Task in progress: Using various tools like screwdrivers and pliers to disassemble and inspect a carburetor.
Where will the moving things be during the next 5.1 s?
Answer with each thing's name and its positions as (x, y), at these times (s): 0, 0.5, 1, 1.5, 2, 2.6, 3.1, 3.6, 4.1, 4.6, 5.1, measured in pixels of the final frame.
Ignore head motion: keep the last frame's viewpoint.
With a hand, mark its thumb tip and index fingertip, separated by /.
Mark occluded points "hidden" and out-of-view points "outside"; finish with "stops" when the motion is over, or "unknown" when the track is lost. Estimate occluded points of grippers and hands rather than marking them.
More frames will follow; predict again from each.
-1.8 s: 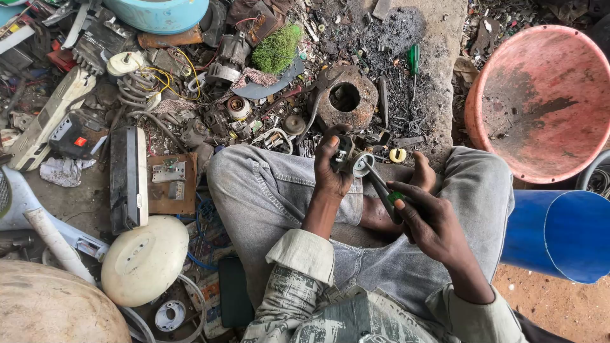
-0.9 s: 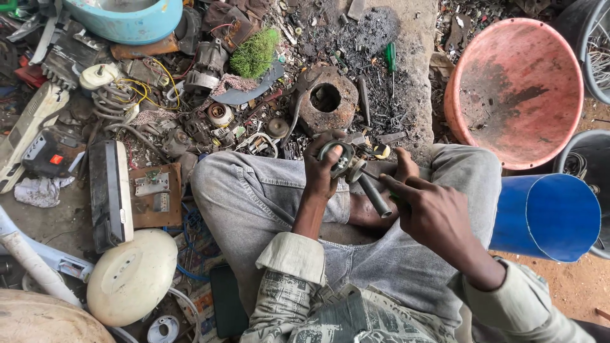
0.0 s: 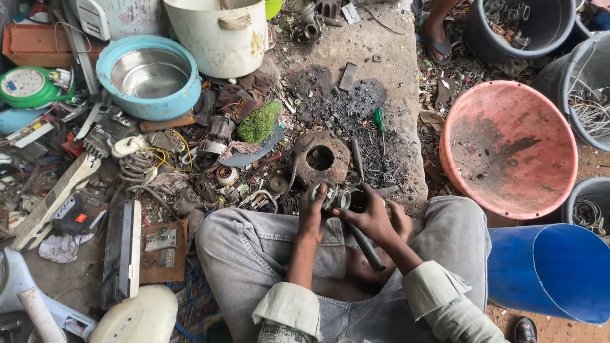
metal carburetor: (334, 198) (317, 191) (307, 186) (312, 197) (317, 201) (332, 209) (333, 211) (337, 219) (335, 222) (334, 219) (327, 215)
small translucent green screwdriver: (352, 194) (355, 180) stops
left hand: (322, 186)/(329, 184) (331, 197)/(323, 177) (326, 189)/(310, 174) (324, 196)/(310, 181) (328, 203)/(317, 187) (339, 219)/(333, 195) (342, 223)/(336, 196) (341, 237)/(340, 207) (338, 240)/(340, 207) (339, 240)/(341, 210) (338, 235)/(329, 194)
right hand: (337, 214)/(348, 185) (350, 107)/(344, 102) outside (345, 117)/(341, 120) (342, 219)/(334, 192) (343, 226)/(332, 213) (345, 230)/(334, 214) (343, 232)/(341, 227) (337, 224)/(345, 210) (345, 240)/(334, 225) (338, 234)/(330, 220)

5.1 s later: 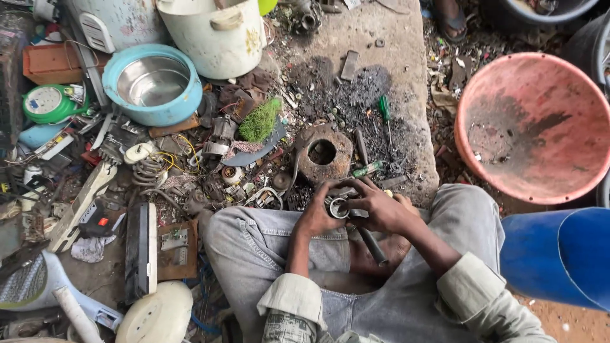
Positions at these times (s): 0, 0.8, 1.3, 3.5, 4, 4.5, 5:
metal carburetor: (339, 205) (337, 193) (325, 195) hidden hidden hidden (320, 186)
long green-handled screwdriver: hidden hidden hidden outside outside (447, 121) (374, 228)
left hand: (352, 225)/(342, 183) (326, 202)/(329, 174) (307, 180)/(324, 179) unknown
right hand: (350, 224)/(342, 209) (348, 209)/(342, 198) (344, 197)/(344, 185) (409, 20)/(446, 23) (431, 8)/(425, 10) (399, 126)/(391, 130) (367, 209)/(369, 201)

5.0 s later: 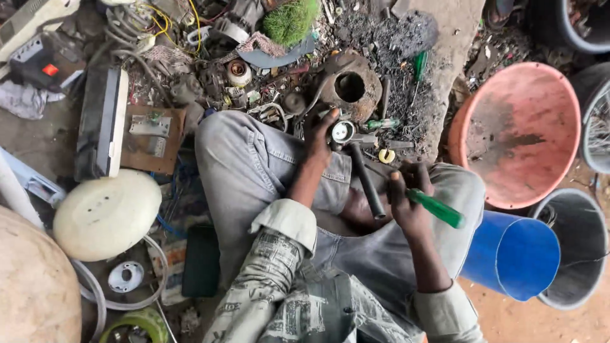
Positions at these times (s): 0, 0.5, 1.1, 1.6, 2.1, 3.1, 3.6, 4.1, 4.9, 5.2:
metal carburetor: (341, 131) (346, 132) (353, 137) (355, 142) stops
long green-handled screwdriver: (412, 194) (399, 220) (382, 223) (376, 216) (377, 218) (372, 221) (374, 220) (385, 222) (398, 221) (398, 220)
left hand: (334, 113)/(330, 107) (339, 116)/(339, 107) (335, 115)/(341, 112) (346, 120)/(350, 119) (346, 120)/(349, 118) (344, 122)/(347, 120) (345, 124)/(348, 123) (356, 126)/(355, 124) (348, 126)/(350, 126) (348, 127)/(350, 127)
right hand: (398, 172)/(397, 165) (471, 257)/(402, 212) (376, 238)/(381, 201) (372, 229)/(375, 195) (373, 233)/(374, 199) (368, 237)/(368, 202) (370, 236)/(371, 202) (393, 221)/(383, 233) (401, 225)/(381, 227) (402, 224)/(381, 227)

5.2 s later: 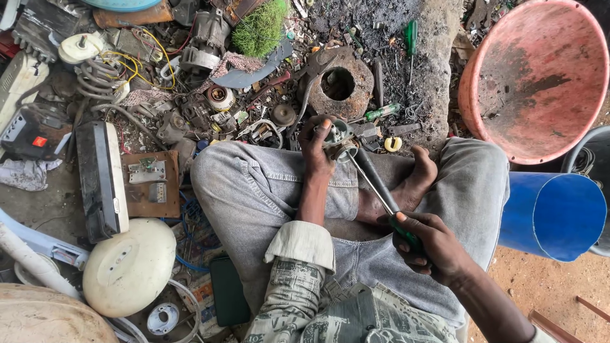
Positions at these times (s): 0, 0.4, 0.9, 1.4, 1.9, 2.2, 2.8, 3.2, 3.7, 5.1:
metal carburetor: (340, 141) (341, 141) (340, 142) (345, 145) (348, 143) (347, 145) (346, 148) (347, 155) (375, 184) (347, 167)
long green-handled screwdriver: (394, 217) (394, 220) (392, 220) (399, 220) (405, 204) (407, 209) (406, 207) (406, 212) (393, 207) (415, 224)
left hand: (327, 124)/(330, 122) (325, 124)/(329, 121) (327, 125)/(330, 122) (336, 128)/(338, 125) (345, 127)/(347, 127) (340, 128)/(342, 125) (343, 128)/(345, 130) (343, 134)/(345, 137) (365, 154)/(367, 158) (339, 144)/(343, 145)
right hand: (402, 216)/(382, 221) (402, 215)/(397, 233) (402, 217)/(395, 233) (411, 216)/(390, 230) (405, 213)/(406, 206) (423, 213)/(407, 211) (405, 216)/(408, 201) (421, 214)/(407, 215) (393, 214)/(394, 212) (415, 234)/(417, 236)

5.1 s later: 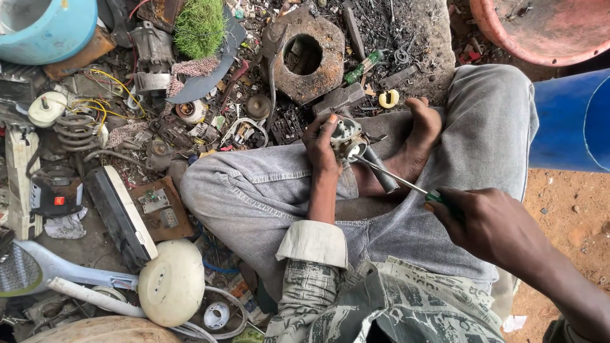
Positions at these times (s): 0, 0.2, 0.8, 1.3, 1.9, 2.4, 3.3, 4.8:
metal carburetor: (348, 141) (351, 142) (349, 138) (349, 138) (349, 140) (353, 141) (360, 143) (359, 137)
left hand: (333, 119)/(338, 119) (337, 120)/(342, 120) (333, 115)/(341, 116) (333, 114)/(339, 114) (334, 116)/(340, 116) (340, 119)/(345, 119) (352, 119)/(355, 123) (352, 110)/(355, 117)
right hand: (427, 208)/(434, 206) (427, 207)/(444, 213) (427, 206)/(432, 203) (427, 206)/(434, 201) (428, 204)/(434, 200) (435, 200)/(438, 212) (429, 211)/(435, 195) (433, 184)/(433, 201)

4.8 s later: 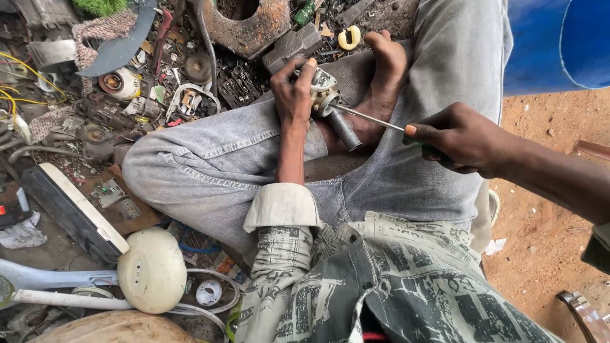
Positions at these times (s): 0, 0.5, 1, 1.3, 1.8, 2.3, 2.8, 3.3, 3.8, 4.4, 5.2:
long green-handled screwdriver: (406, 131) (403, 135) (407, 123) (401, 121) (397, 120) (401, 117) (401, 123) (410, 119) (399, 120) (412, 120) (407, 132)
left hand: (310, 62)/(315, 70) (307, 65)/(311, 75) (309, 63)/(313, 73) (300, 63)/(306, 71) (301, 62)/(307, 68) (300, 67)/(306, 72) (302, 67)/(307, 70) (309, 66)/(315, 73) (304, 71)/(309, 75) (307, 71)/(312, 74) (306, 77)/(313, 83)
right hand: (406, 131)/(410, 149) (399, 144)/(411, 137) (406, 132)/(412, 131) (409, 138)/(411, 113) (404, 120)/(410, 137) (416, 115)/(410, 115) (411, 139)/(405, 119) (414, 127)/(419, 131) (408, 112)/(416, 139) (416, 131)/(420, 113) (409, 140)/(422, 151)

